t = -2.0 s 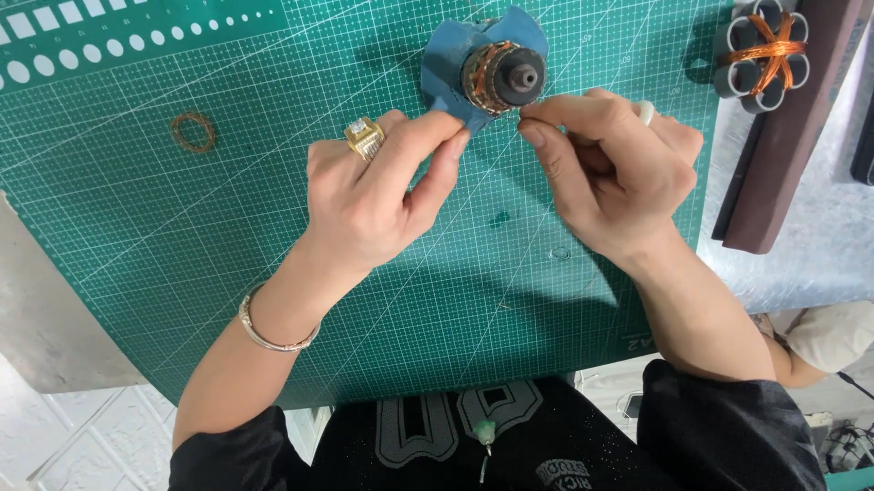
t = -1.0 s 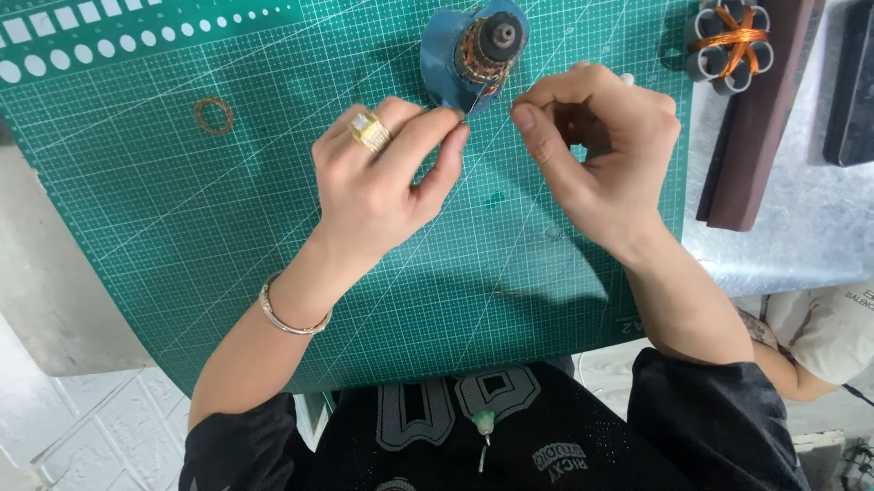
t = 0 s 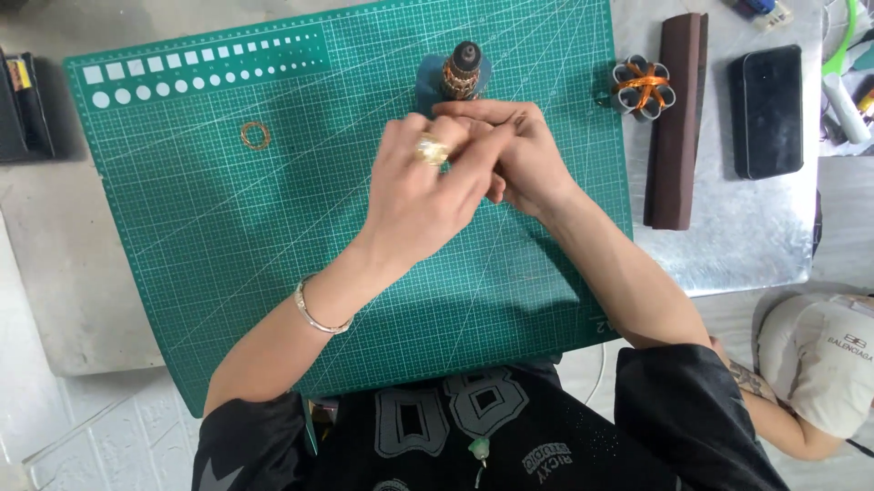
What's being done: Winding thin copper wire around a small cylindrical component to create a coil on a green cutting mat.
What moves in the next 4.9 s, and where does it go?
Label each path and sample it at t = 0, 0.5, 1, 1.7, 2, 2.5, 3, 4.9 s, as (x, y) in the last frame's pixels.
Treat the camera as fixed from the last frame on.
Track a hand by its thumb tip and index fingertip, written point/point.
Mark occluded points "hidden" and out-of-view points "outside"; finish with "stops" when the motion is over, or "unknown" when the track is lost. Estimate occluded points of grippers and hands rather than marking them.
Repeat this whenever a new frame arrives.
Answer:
thin copper wire: (477, 98) (470, 100) (479, 95) (464, 92) (457, 94) (465, 101) (467, 113) (477, 120)
left hand: (484, 147)/(501, 133) (478, 146)/(520, 113) (480, 137)/(502, 120) (414, 111)/(417, 117) (408, 106)/(411, 116) (417, 87)/(423, 100) (401, 94)/(409, 96) (554, 249)/(505, 208)
right hand: (460, 125)/(439, 115) (468, 132)/(452, 132) (485, 139)/(476, 142) (487, 95)/(485, 110) (489, 94)/(486, 107) (488, 102)/(488, 106) (499, 116)/(501, 116) (465, 225)/(468, 177)

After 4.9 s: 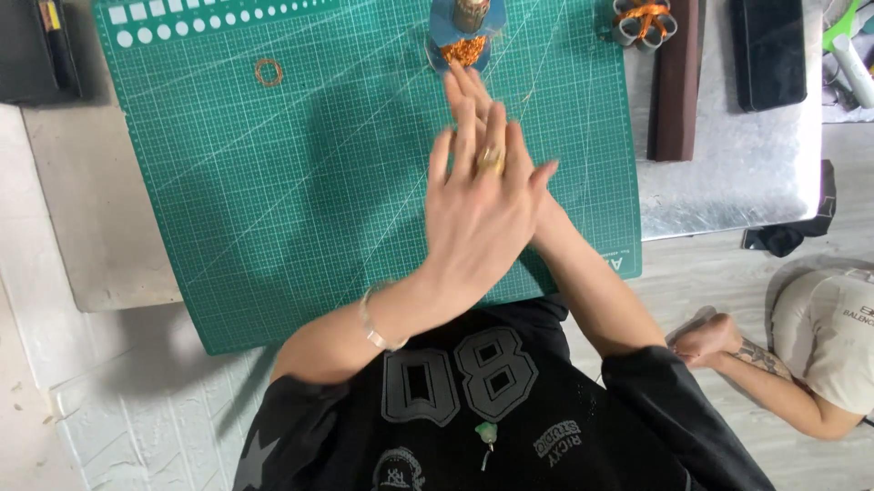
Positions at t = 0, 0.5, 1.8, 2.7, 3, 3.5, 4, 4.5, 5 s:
thin copper wire: (478, 38) (478, 38) (468, 22) (466, 42) (469, 43) (476, 48) (468, 37) (468, 20) (456, 20)
left hand: (553, 153)/(505, 112) (457, 22)/(441, 5) (330, 90)/(343, 111) (187, 194)/(191, 218) (167, 219)/(175, 239) (150, 255)/(167, 261) (440, 41)/(429, 14) (442, 25)/(439, 40) (425, 26)/(423, 41)
right hand: (467, 142)/(470, 90) (525, 32)/(519, 25) (616, 51)/(615, 65) (829, 98)/(813, 107) outside outside (521, 39)/(526, 15) (486, 24)/(490, 6) (476, 16)/(477, 15)

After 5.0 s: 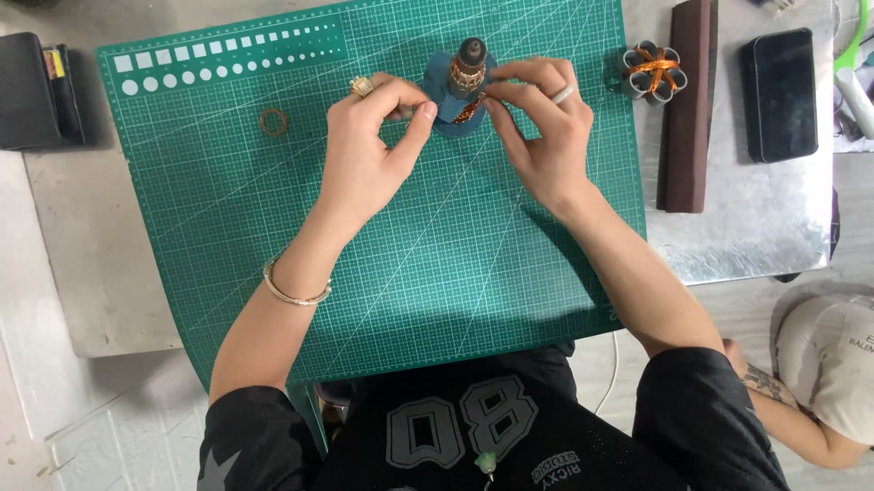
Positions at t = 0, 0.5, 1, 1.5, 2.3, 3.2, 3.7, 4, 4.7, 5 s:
thin copper wire: (467, 101) (473, 123) (480, 128) (482, 124) (469, 98) (464, 101) (465, 99) (465, 107) (470, 103) (473, 100)
left hand: (435, 107)/(433, 118) (472, 147)/(475, 141) (490, 152)/(484, 149) (481, 142)/(477, 134) (405, 113)/(403, 135) (267, 189)/(288, 206) (164, 226)/(184, 230) (213, 190)/(220, 170) (462, 123)/(455, 125) (457, 124)/(463, 142)
right hand: (487, 94)/(487, 92) (475, 130)/(475, 129) (484, 128)/(483, 141) (493, 118)/(496, 127) (551, 86)/(557, 96) (655, 131)/(644, 135) (765, 110)/(756, 115) (769, 100)/(766, 77) (489, 115)/(491, 127) (508, 112)/(503, 118)

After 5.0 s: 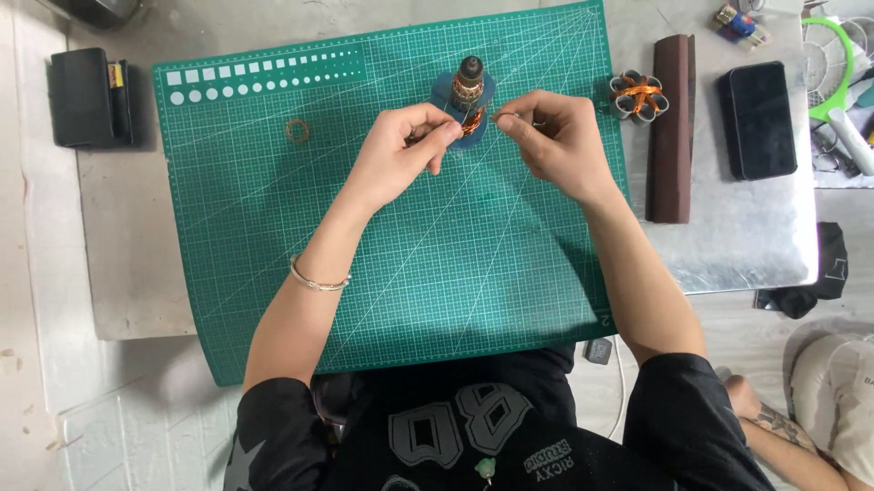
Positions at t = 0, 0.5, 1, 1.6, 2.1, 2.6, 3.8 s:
thin copper wire: (472, 112) (462, 119) (476, 139) (474, 121) (472, 110) stops
left hand: (457, 128)/(462, 144) (434, 125)/(437, 142) (446, 145)/(453, 153) (456, 145)/(464, 153) (444, 119)/(452, 139) (422, 113)/(433, 129) (457, 115)/(458, 119)
right hand: (501, 120)/(498, 126) (549, 112)/(553, 129) (524, 155)/(523, 159) (494, 115)/(492, 123) (513, 105)/(517, 120) (646, 88)/(642, 99) (479, 119)/(478, 115)

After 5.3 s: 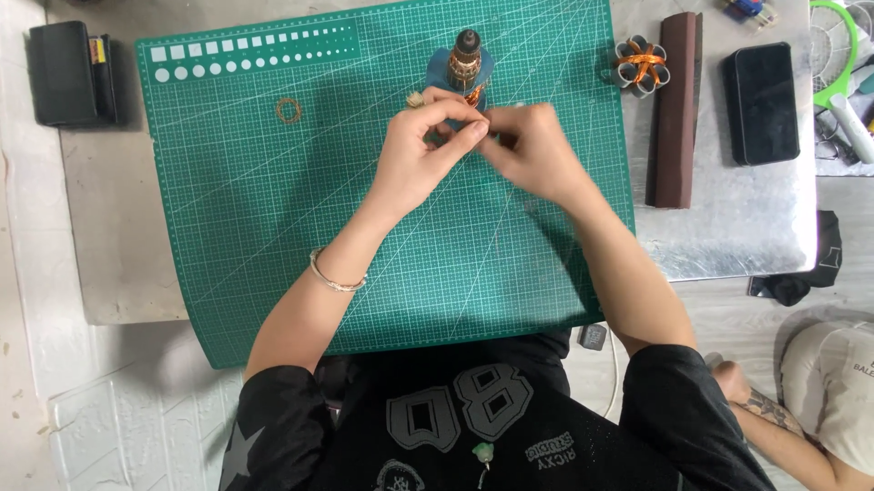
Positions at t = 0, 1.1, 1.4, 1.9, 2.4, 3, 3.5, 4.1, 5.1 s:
thin copper wire: (481, 109) (468, 84) (466, 93) (467, 93) (463, 77) stops
left hand: (482, 127)/(486, 125) (458, 96)/(459, 90) (458, 106)/(464, 91) (461, 98)/(464, 105) (449, 86)/(450, 98) (452, 82)/(453, 80) (455, 81)/(457, 79) (429, 96)/(430, 96) (392, 93)/(397, 86)
right hand: (474, 131)/(476, 147) (484, 97)/(482, 107) (464, 123)/(466, 125) (469, 120)/(470, 116) (484, 81)/(484, 100) (474, 85)/(476, 82) (468, 85)/(473, 81) (500, 85)/(497, 89) (585, 66)/(588, 42)

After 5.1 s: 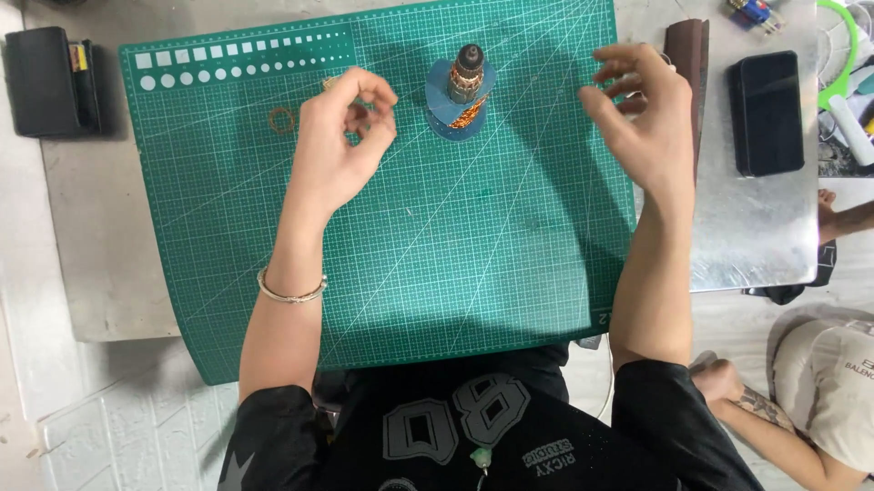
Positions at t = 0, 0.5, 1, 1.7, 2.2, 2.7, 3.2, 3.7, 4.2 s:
left hand: (390, 117)/(395, 109) (448, 106)/(449, 110) (449, 115)/(452, 119) (479, 127)/(479, 139) (493, 149)/(495, 149) (454, 112)/(457, 120) (427, 110)/(434, 123) (380, 100)/(392, 117) (337, 92)/(350, 109)
right hand: (590, 88)/(594, 63) (483, 110)/(481, 105) (481, 112)/(478, 110) (464, 137)/(466, 141) (474, 106)/(475, 121) (489, 107)/(494, 124) (527, 114)/(538, 136) (581, 114)/(578, 119) (618, 102)/(615, 100)

